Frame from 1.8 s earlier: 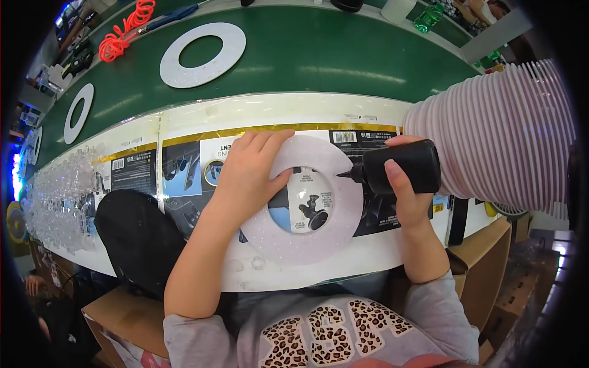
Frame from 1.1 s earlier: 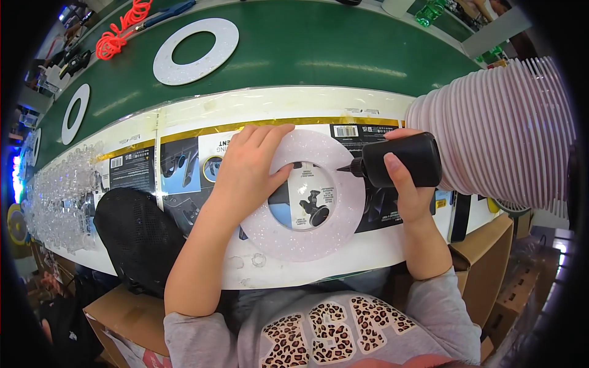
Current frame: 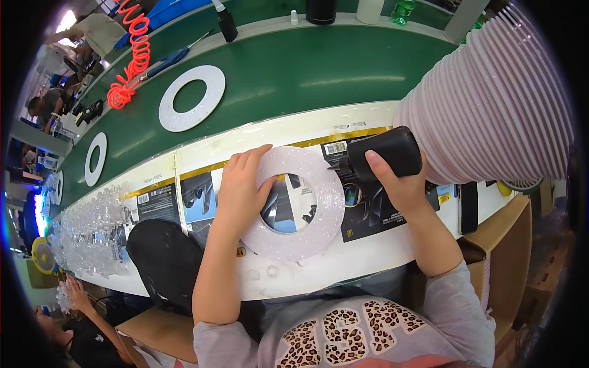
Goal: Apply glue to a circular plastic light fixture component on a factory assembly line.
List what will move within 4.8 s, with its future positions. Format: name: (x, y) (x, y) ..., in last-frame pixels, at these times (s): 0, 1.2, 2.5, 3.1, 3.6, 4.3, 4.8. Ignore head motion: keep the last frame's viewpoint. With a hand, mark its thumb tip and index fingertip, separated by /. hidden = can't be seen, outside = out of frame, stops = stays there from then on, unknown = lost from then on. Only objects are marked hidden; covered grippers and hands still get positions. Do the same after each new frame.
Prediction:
black glue bottle: (382, 155) (381, 150) hidden (368, 166) (386, 156) (379, 158) (378, 156)

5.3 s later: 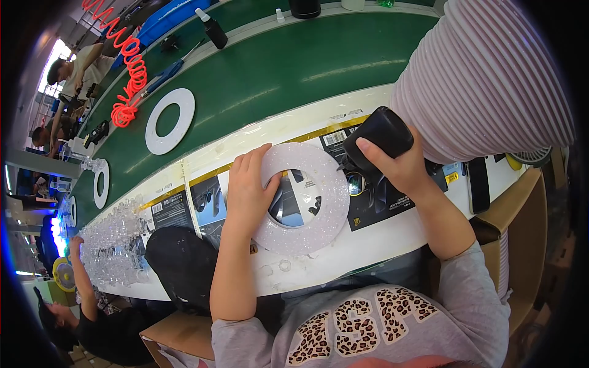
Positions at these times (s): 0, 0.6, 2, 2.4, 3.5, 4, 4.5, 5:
black glue bottle: (377, 140) (368, 163) (361, 180) (361, 179) (354, 197) (355, 195) (356, 191) (366, 186)
right hand: (361, 145)/(364, 137) (359, 170)/(355, 151) (346, 188)/(342, 165) (346, 187)/(342, 164) (341, 207)/(337, 182) (345, 204)/(336, 181) (343, 200)/(338, 176) (353, 194)/(347, 174)

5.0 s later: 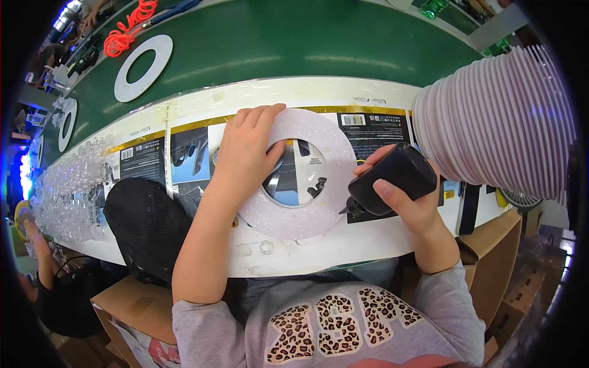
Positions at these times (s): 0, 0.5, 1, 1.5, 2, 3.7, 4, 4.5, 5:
black glue bottle: (390, 180) (385, 185) (383, 184) (395, 163) (395, 169) (373, 199) (376, 198) stops
right hand: (376, 185)/(371, 161) (369, 192)/(363, 170) (367, 190)/(361, 169) (386, 159)/(376, 143) (382, 168)/(376, 148) (354, 209)/(355, 178) (357, 206)/(359, 177) stops

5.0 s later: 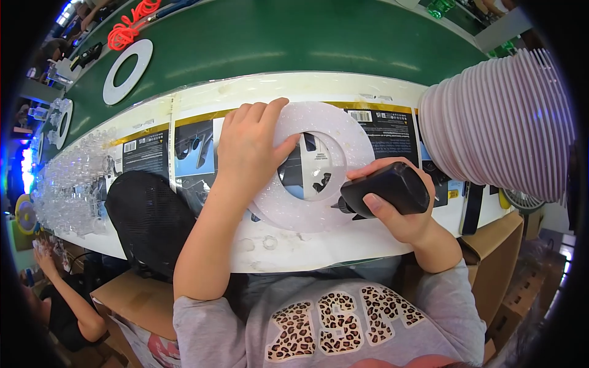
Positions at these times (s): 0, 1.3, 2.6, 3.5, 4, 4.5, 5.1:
black glue bottle: (383, 191) (375, 215) (391, 183) (371, 205) (370, 204) (373, 202) (381, 168)
right hand: (366, 201)/(364, 170) (353, 228)/(351, 199) (378, 199)/(383, 160) (360, 236)/(368, 185) (359, 235)/(366, 186) (359, 229)/(365, 184) (371, 183)/(385, 142)

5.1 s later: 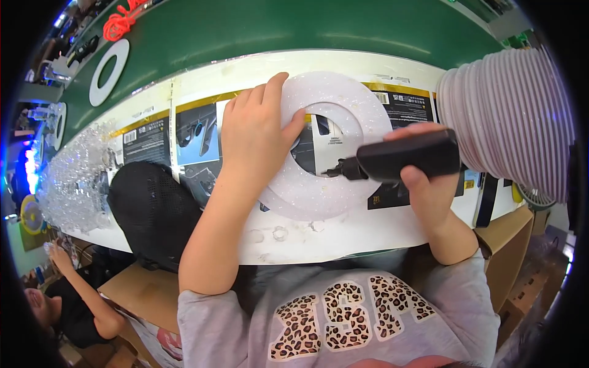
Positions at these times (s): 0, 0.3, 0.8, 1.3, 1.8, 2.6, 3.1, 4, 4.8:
black glue bottle: (403, 157) (400, 139) (404, 127) (394, 124) (395, 122) (406, 123) (406, 120) (401, 129) (405, 150)
right hand: (392, 174)/(408, 129) (415, 137)/(399, 110) (432, 113)/(412, 106) (424, 109)/(398, 97) (423, 101)/(395, 96) (424, 103)/(396, 100) (426, 104)/(400, 100) (419, 105)/(395, 106) (427, 140)/(399, 105)

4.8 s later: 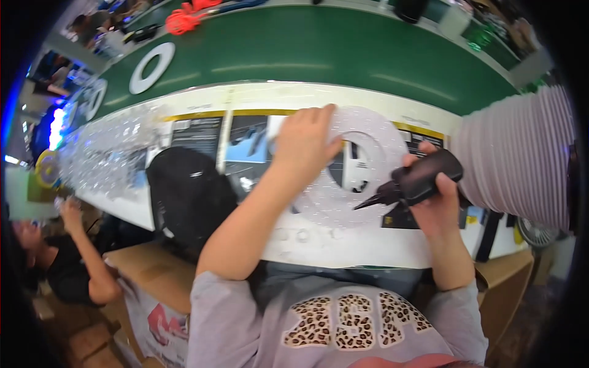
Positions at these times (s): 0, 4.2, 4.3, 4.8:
black glue bottle: (421, 179) (407, 223) stops
right hand: (439, 171)/(422, 144) (390, 240)/(409, 201) stops

